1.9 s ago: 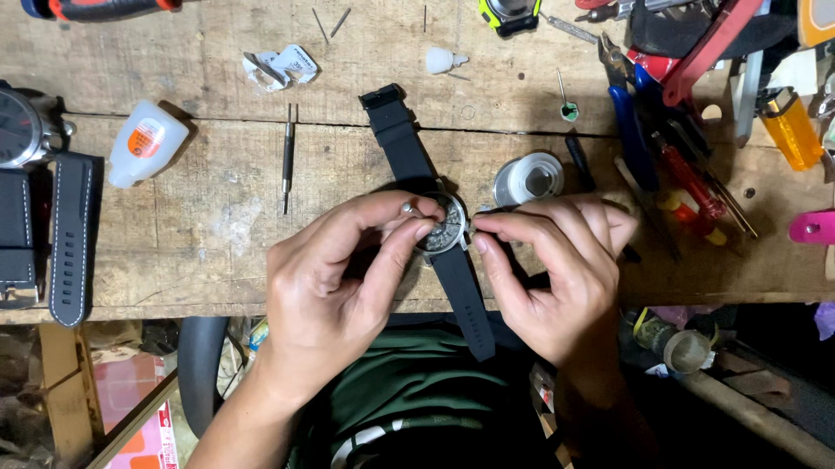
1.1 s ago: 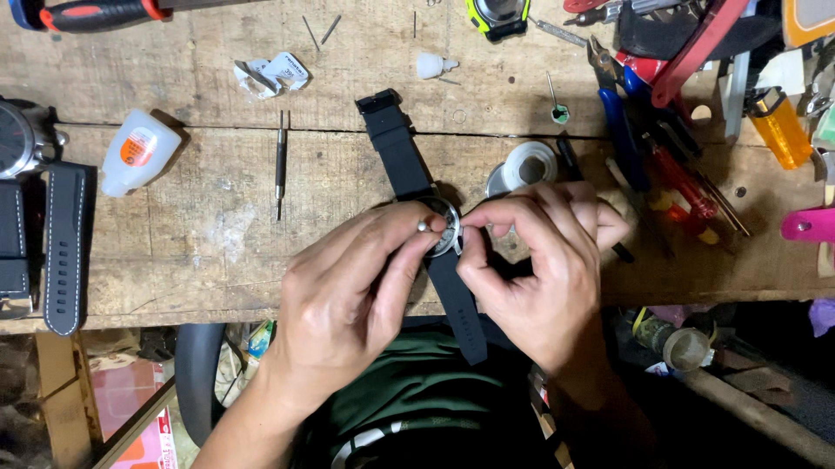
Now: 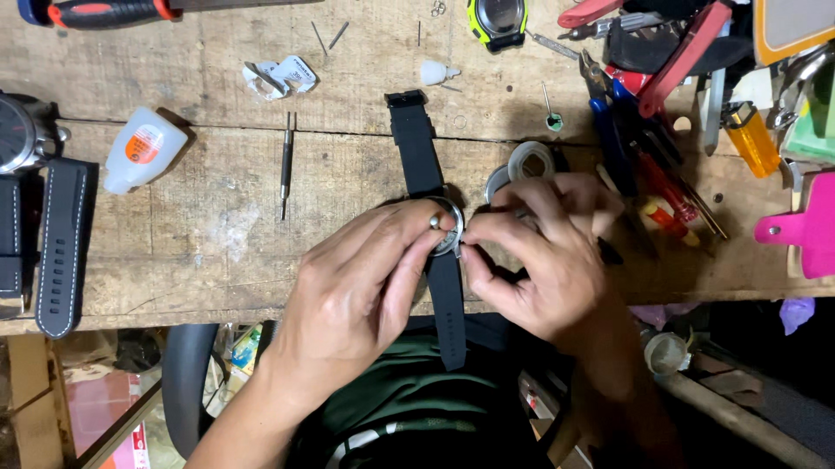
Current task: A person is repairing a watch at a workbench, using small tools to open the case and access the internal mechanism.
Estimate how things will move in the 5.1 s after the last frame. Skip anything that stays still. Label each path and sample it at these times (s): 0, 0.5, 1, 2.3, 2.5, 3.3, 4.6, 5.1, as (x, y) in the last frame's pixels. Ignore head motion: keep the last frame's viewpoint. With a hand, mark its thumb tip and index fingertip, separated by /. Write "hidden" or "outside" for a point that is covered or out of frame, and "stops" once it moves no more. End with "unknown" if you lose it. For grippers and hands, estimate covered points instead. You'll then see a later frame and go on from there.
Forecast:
watch case with black strap: (437, 227) (437, 225) (438, 224) (433, 228) (433, 228) (430, 229) (433, 259) (433, 277)
watch movement with black dial: (444, 234) (443, 235) (445, 236) (433, 228) (433, 228) (433, 230) (433, 259) (437, 264)
small metal screwdriver: (434, 223) (438, 220) (443, 217) (372, 228) (357, 199) (345, 179) (292, 170) (292, 170)
left hand: (431, 247)/(442, 221) (433, 245)/(447, 220) (433, 242)/(448, 214) (411, 251)/(399, 230) (355, 219)/(344, 209) (357, 219)/(347, 185) (411, 271)/(426, 234) (414, 281)/(420, 254)
right hand: (467, 243)/(469, 230) (461, 238)/(458, 233) (463, 238)/(455, 231) (502, 254)/(508, 231) (477, 241)/(481, 227) (427, 240)/(444, 218) (418, 271)/(439, 247) (476, 267)/(482, 262)

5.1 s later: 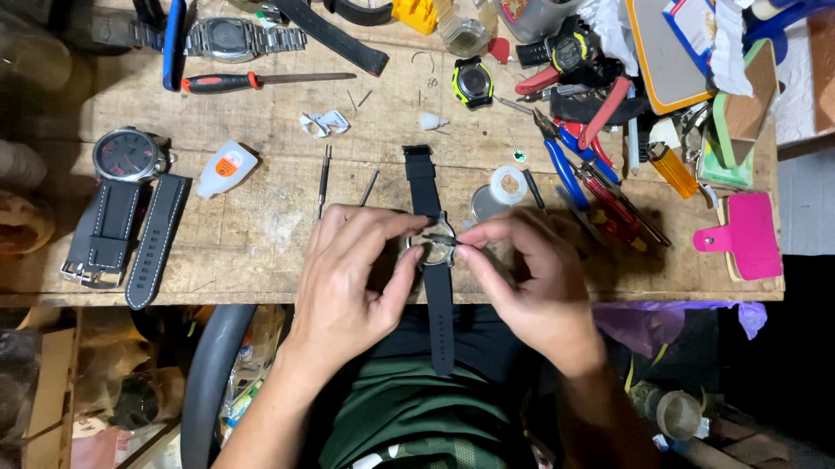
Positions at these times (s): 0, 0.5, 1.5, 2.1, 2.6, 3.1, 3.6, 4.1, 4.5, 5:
watch case with black strap: (432, 244) (429, 236) (391, 171) stops
watch movement with black dial: (434, 240) (483, 232) (464, 212) (464, 221) (466, 219) (465, 220) (463, 219) (465, 221) (467, 224) (468, 227)
left hand: (418, 248)/(422, 231) (457, 285)/(421, 207) (475, 248)/(472, 178) (473, 247)/(457, 170) (476, 249)/(461, 170) (475, 246)/(459, 170) (473, 245)/(459, 169) (474, 246)/(459, 170) (479, 262)/(460, 171) (483, 269)/(466, 177)
right hand: (465, 249)/(468, 245) (508, 232)/(512, 242) (485, 241)/(485, 232) (490, 227)/(485, 227) (482, 230)/(469, 234) (484, 228)/(468, 233) (485, 228)/(465, 230) (488, 235)/(478, 234) (483, 240)/(474, 231) (474, 252)/(480, 232)

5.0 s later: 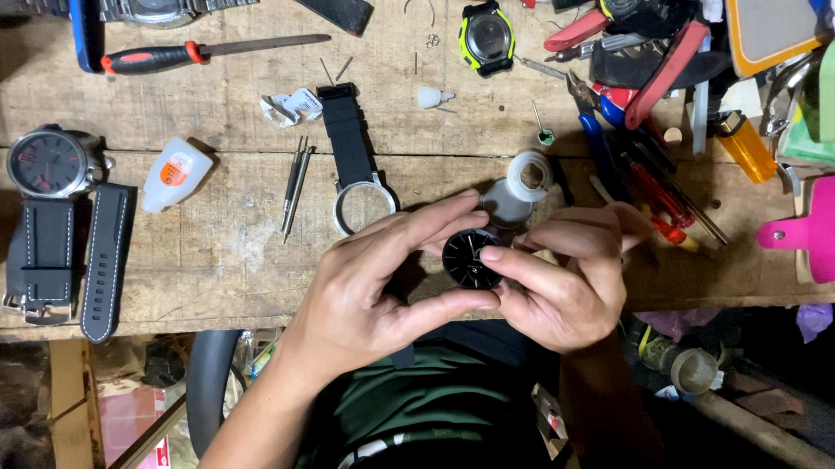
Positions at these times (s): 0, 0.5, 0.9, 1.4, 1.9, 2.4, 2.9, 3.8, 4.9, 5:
watch movement with black dial: (472, 258) (475, 262) (475, 263) (473, 265) (484, 262) (489, 252) (469, 226) (459, 223) (437, 224) (435, 224)
left hand: (490, 315)/(469, 197) (492, 313)/(472, 199) (493, 315)/(474, 198) (493, 317)/(476, 198) (498, 322)/(485, 210) (467, 273)/(482, 244) (460, 250)/(453, 208) (462, 266)/(456, 212) (488, 208)/(493, 154) unknown
right hand: (481, 279)/(488, 253) (469, 296)/(481, 256) (462, 302)/(477, 257) (467, 302)/(481, 262) (474, 297)/(489, 255) (483, 254)/(497, 239) (486, 231)/(509, 217) (490, 238)/(492, 248) (458, 50)/(399, 22) (380, 6)/outside

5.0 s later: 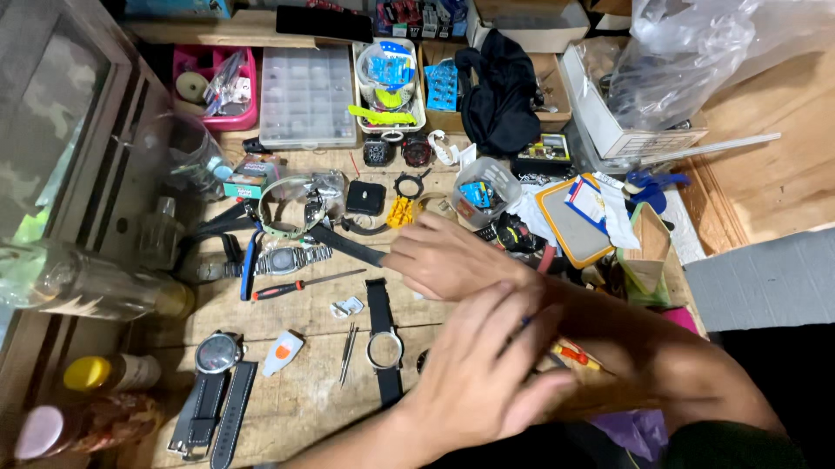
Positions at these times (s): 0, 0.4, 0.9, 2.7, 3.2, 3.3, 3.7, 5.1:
open cardboard box: (527, 22) (527, 22) (527, 22) (540, 24) (481, 219) (490, 266) (507, 288) (515, 277)
clear plastic compartment case: hidden hidden hidden (544, 24) (472, 238) (477, 294) (488, 304) (394, 180)
single button battery pack: hidden hidden hidden hidden (495, 181) (485, 222) (497, 242) (533, 265)
left hand: (562, 361)/(550, 313) (698, 454)/(732, 394) (559, 427)/(526, 324) (304, 400)/(308, 380) (411, 295)/(399, 276) (460, 304)/(429, 274) (504, 339)/(448, 296) (415, 214)/(372, 199)
right hand: (399, 268)/(387, 265) (365, 207)/(372, 215) (454, 138)/(441, 130) (559, 58)/(559, 53) (520, 239)/(515, 234) (527, 281)/(513, 274) (531, 306)/(520, 295) (536, 309)/(532, 296)

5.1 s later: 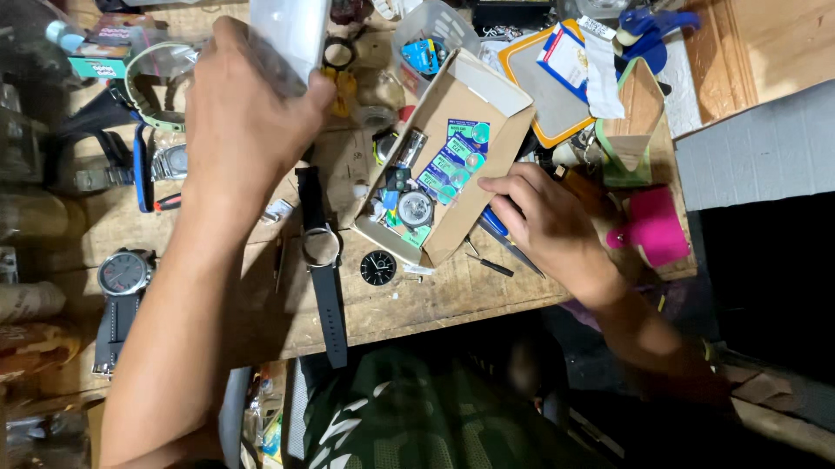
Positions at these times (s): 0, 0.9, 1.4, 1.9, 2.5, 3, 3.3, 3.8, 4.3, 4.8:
open cardboard box: (446, 159) (452, 159) (459, 160) (452, 161) (461, 148) stops
clear plastic compartment case: (290, 33) (283, 79) stops
strip of three button batteries: (450, 169) (450, 169) (464, 172) (436, 130) (458, 167) (472, 193) (478, 210) (476, 217) (468, 229) (476, 209)
left hand: (323, 82)/(261, 63) (404, 79)/(376, 66) (438, 141)/(457, 140) (414, 119)/(416, 111) (437, 149)/(441, 141) (462, 205)/(465, 197) (474, 225)/(468, 226) (470, 229)/(472, 197) (464, 234)/(497, 187) (470, 222)/(492, 175)
right hand: (492, 198)/(486, 184) (497, 199)/(485, 185) (495, 203)/(485, 186) (495, 202)/(483, 184) (496, 180)/(489, 159) (486, 206)/(504, 207) (491, 215)/(515, 211) (517, 216)/(503, 215) (504, 233)/(470, 217) (506, 225)/(493, 200)

